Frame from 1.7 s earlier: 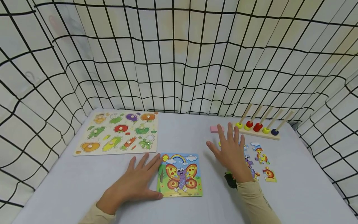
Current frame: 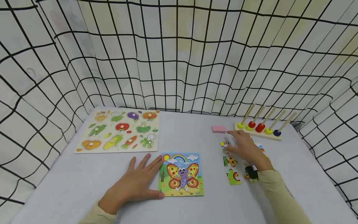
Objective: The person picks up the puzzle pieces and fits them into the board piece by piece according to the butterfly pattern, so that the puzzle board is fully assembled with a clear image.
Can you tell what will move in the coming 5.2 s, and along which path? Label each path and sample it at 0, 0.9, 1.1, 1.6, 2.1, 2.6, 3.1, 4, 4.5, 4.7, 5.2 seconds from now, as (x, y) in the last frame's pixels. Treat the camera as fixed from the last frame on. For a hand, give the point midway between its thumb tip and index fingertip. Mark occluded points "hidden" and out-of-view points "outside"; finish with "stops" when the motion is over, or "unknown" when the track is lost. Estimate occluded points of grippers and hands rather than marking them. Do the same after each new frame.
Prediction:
sun jigsaw piece: (225, 146) (226, 146) (226, 146) (226, 145) (226, 145) (226, 146) (226, 146) (208, 149) (188, 154) (182, 155) (171, 159)
right hand: (218, 140) (216, 146) (216, 146) (216, 146) (217, 146) (218, 144) (220, 141) (202, 144) (181, 149) (175, 150) (165, 153)

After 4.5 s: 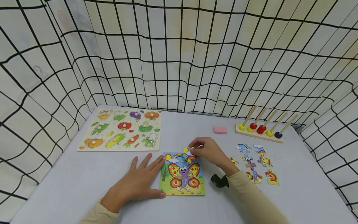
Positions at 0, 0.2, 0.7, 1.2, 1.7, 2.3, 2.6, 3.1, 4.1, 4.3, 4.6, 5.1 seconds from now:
sun jigsaw piece: (189, 154) (183, 155) (172, 158) stops
right hand: (183, 149) (177, 150) (166, 153) (164, 156) (165, 156) (164, 155) (164, 154) (172, 151) (200, 143) (207, 143) (216, 142) (231, 143)

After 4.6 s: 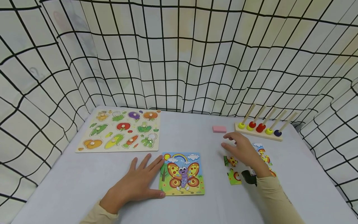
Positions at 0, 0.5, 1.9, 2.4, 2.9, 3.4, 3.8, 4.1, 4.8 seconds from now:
rainbow jigsaw piece: (243, 147) (243, 147) (242, 146) (243, 146) (243, 145) (242, 145) (242, 145) (242, 147) (231, 150)
right hand: (215, 141) (230, 142) (232, 147) (232, 147) (232, 146) (232, 144) (235, 143) (238, 143) (227, 145)

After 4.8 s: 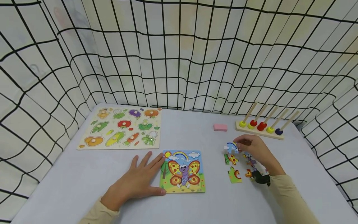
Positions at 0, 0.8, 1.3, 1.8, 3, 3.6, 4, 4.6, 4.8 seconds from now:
rainbow jigsaw piece: (232, 148) (205, 152) (191, 154) (185, 156) (181, 158) stops
right hand: (228, 144) (202, 147) (189, 149) (182, 151) (177, 154) (176, 156) (175, 156) (178, 152) (183, 149)

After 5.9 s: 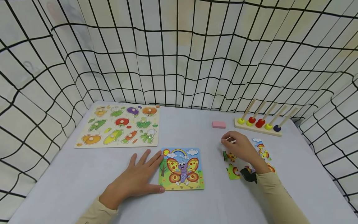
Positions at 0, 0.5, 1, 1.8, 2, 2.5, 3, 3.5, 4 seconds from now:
right hand: (215, 140) (231, 139) (243, 139) (247, 142) (247, 144) (247, 145) (249, 142) (249, 145) (248, 146)

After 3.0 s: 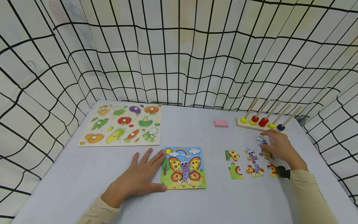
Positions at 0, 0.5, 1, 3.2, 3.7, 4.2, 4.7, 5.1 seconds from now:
cloud and wing-tip jigsaw piece: (261, 141) (262, 142) (263, 142) (262, 142) (258, 143) (242, 142) (228, 142) (217, 142)
right hand: (252, 141) (252, 144) (251, 145) (254, 140) (251, 137) (235, 137) (221, 136) (211, 137)

